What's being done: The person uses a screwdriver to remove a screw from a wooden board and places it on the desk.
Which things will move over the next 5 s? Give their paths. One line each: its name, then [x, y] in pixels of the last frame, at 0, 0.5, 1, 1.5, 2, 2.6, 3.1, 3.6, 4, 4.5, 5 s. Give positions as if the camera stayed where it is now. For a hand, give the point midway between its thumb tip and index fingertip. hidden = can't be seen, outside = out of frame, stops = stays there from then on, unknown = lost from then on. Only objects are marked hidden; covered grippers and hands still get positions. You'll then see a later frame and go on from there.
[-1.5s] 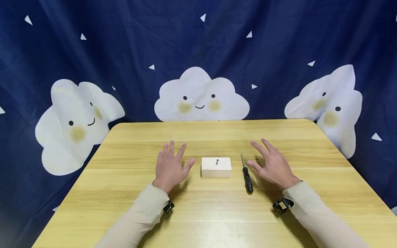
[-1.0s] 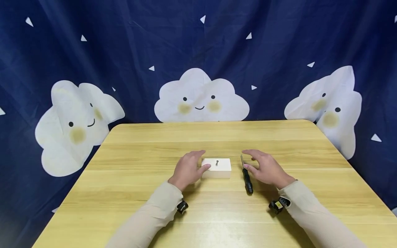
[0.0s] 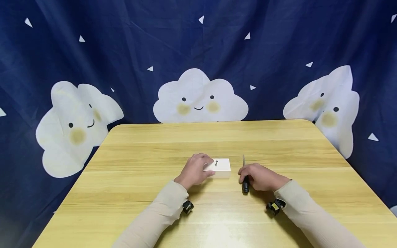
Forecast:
black-handled screwdriver: [245, 178] [245, 177] [244, 171] [246, 157] [250, 147] [245, 139] [237, 140] [229, 142] [227, 143] [224, 142] [224, 142]
right hand: [244, 182] [245, 180] [244, 173] [244, 159] [251, 141] [249, 131] [241, 130] [233, 132] [230, 132] [226, 133] [224, 132]

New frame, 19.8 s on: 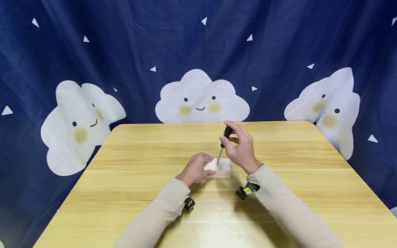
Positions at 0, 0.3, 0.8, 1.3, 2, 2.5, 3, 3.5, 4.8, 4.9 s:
black-handled screwdriver: [224, 142] [224, 142] [224, 142] [224, 141] [224, 142] [225, 140] [226, 140] [228, 139] [241, 141] [241, 141]
right hand: [221, 128] [222, 129] [221, 130] [222, 128] [222, 131] [227, 127] [228, 127] [230, 126] [244, 130] [245, 131]

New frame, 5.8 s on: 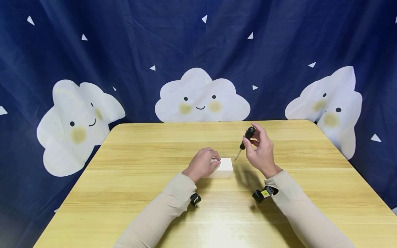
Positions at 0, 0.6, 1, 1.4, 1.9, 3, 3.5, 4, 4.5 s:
black-handled screwdriver: [244, 143] [246, 144] [247, 144] [247, 144] [248, 144] [248, 152] [245, 158] [242, 159] [241, 159]
left hand: [220, 162] [219, 163] [220, 163] [221, 163] [215, 160] [197, 160] [193, 164] [193, 167] [192, 170]
right hand: [248, 131] [249, 131] [250, 132] [250, 132] [250, 134] [246, 149] [244, 159] [242, 166] [239, 170]

